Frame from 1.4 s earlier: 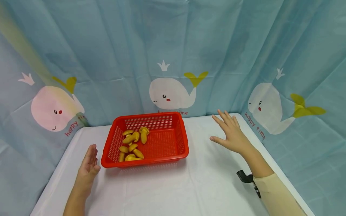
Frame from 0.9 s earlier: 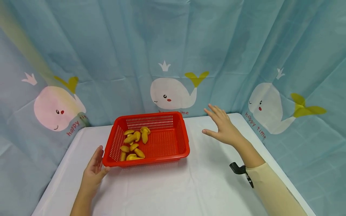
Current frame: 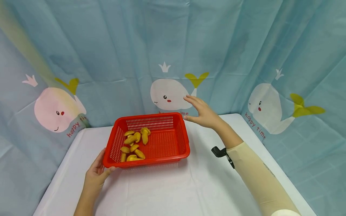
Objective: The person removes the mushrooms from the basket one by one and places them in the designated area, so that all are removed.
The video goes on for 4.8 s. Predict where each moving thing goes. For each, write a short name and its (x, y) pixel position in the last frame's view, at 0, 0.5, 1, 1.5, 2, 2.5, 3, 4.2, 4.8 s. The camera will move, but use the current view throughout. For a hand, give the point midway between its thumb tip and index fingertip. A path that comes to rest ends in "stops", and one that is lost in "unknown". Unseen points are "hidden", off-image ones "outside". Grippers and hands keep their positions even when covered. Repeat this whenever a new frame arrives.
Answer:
right hand: (180, 108) (167, 104) (154, 106) (146, 111) (141, 116) (140, 122) (141, 126) (142, 132) (141, 133)

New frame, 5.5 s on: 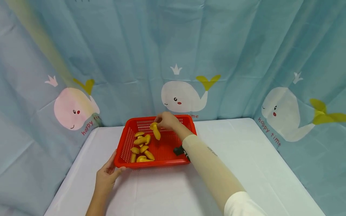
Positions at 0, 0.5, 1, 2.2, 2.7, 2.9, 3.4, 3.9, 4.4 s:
yellow mushroom: (156, 130) (156, 126) (166, 126) (191, 125) (199, 125) (200, 126) (202, 129) (202, 130) (203, 133)
right hand: (151, 125) (151, 120) (162, 118) (189, 118) (197, 119) (199, 120) (201, 123) (202, 125) (202, 128)

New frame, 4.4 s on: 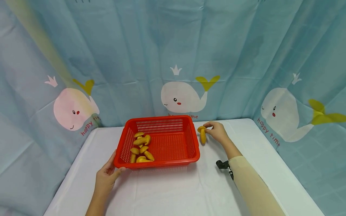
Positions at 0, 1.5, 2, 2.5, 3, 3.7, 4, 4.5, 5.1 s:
right hand: (202, 128) (202, 131) (202, 124) (193, 109) (174, 103) (158, 107) (153, 111) (147, 118) (144, 125)

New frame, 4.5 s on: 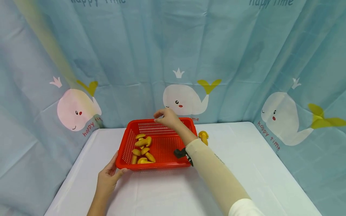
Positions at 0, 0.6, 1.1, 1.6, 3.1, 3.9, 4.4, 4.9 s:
yellow mushroom: (143, 142) (143, 142) (143, 142) (143, 142) (148, 143) (144, 137) (148, 133) (159, 131)
right hand: (150, 119) (146, 126) (146, 133) (146, 137) (147, 140) (139, 131) (142, 126) (153, 122)

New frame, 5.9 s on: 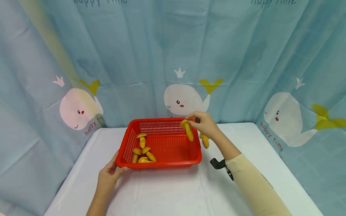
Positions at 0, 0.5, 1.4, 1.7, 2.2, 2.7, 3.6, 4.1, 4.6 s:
yellow mushroom: (188, 130) (200, 131) (215, 132) (218, 133) (219, 136) (218, 138) stops
right hand: (184, 121) (197, 124) (213, 126) (216, 128) (218, 130) (217, 132) stops

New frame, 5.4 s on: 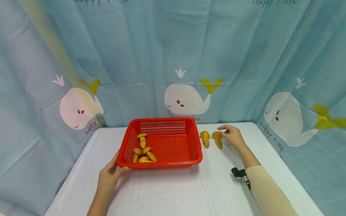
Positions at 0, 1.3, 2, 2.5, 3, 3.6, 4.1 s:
right hand: (216, 132) (199, 129) (176, 130) (161, 131) (152, 132) (139, 137) (135, 140)

